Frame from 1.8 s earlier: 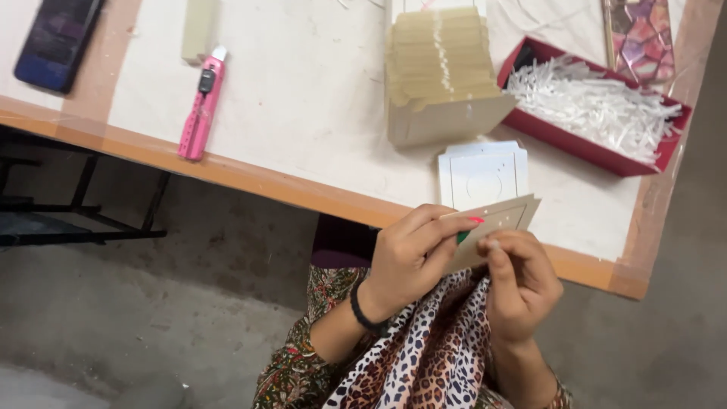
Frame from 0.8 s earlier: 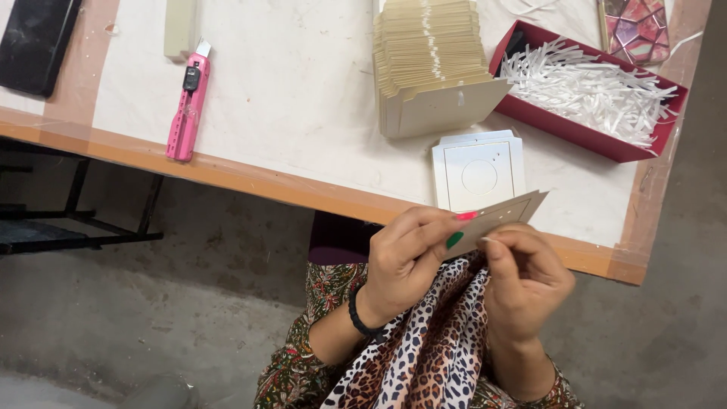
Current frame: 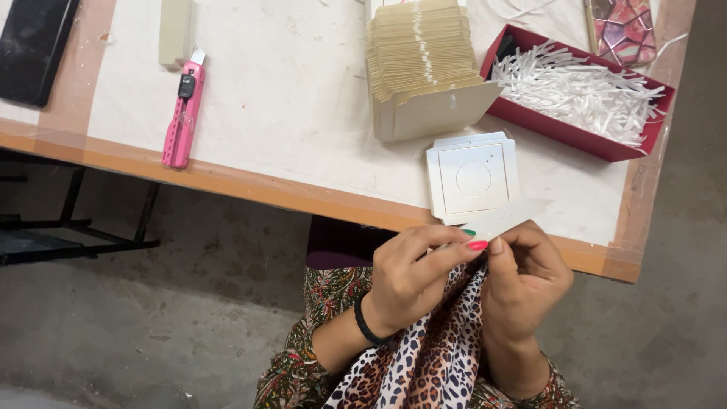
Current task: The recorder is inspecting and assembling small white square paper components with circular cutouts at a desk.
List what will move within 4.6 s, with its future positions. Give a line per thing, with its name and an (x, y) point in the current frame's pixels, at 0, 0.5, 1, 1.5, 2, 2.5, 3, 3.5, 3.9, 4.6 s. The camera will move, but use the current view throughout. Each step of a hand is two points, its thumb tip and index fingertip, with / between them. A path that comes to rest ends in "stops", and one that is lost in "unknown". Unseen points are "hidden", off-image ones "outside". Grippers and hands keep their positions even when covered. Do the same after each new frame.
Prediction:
square cream paper card: (498, 220) (471, 182) (464, 188) (481, 214) (476, 214) (444, 203) (437, 196) (415, 186) (423, 112) (431, 111)
thin white paper strip: (488, 238) (486, 242) (465, 265) (462, 256) (463, 262) (465, 269) (458, 254) hidden hidden (445, 106)
left hand: (451, 250)/(471, 241) (476, 290)/(468, 253) (459, 245)/(443, 238) (447, 249)/(446, 245) (467, 263)/(462, 257) (456, 263)/(443, 256) (450, 249)/(439, 240) (428, 231)/(422, 215) (413, 153)/(332, 106) (428, 117)/(343, 60)
right hand: (497, 238)/(497, 240) (500, 251)/(495, 237) (472, 269)/(477, 253) (479, 261)/(482, 254) (485, 264)/(482, 260) (462, 275)/(474, 261) (460, 259)/(467, 249) (459, 218)/(464, 214) (457, 86)/(460, 80) (512, 89)/(540, 47)

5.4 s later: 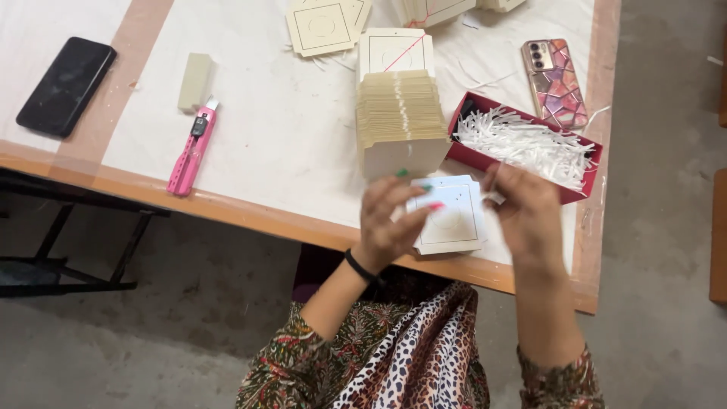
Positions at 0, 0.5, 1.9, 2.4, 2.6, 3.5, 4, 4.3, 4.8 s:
square cream paper card: (448, 215) (448, 215) (451, 213) (478, 220) (476, 229) (482, 228) (470, 225) stops
thin white paper strip: (493, 198) hidden (454, 185) hidden hidden (475, 240) (467, 240) (460, 243) (465, 241)
left hand: (427, 205)/(428, 203) (466, 251)/(462, 244) (429, 226)/(426, 196) (448, 216)/(458, 193) (452, 243)/(459, 226) (445, 238)/(457, 226) (436, 239)/(449, 226) (451, 245)/(448, 229) (447, 245)/(444, 235)
right hand: (507, 170)/(498, 171) (470, 240)/(464, 237) (467, 190)/(466, 184) (481, 231)/(488, 230) (466, 241)/(471, 237) (481, 243)/(481, 240) (476, 244)/(477, 238) (463, 247)/(470, 242) (459, 253)/(464, 240)

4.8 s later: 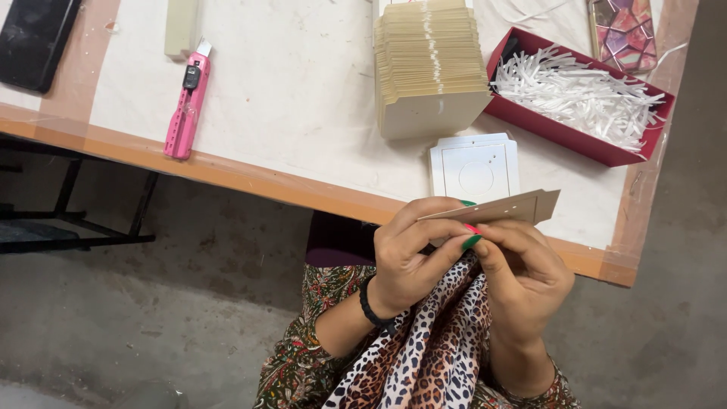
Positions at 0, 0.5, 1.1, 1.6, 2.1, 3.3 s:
square cream paper card: (495, 211) (500, 217) (510, 207) (481, 165) (501, 205) (444, 185)
thin white paper strip: (488, 229) (494, 226) (493, 230) (492, 233) (489, 248) (468, 247)
left hand: (467, 235)/(464, 224) (461, 228)/(467, 215) (467, 242)/(484, 233) (493, 257)/(486, 221) (476, 243)/(463, 233) (461, 240)/(448, 235)
right hand: (479, 241)/(486, 225) (501, 228)/(505, 230) (506, 227)/(505, 226) (505, 241)/(506, 229) (490, 251)/(490, 244) (468, 251)/(477, 241)

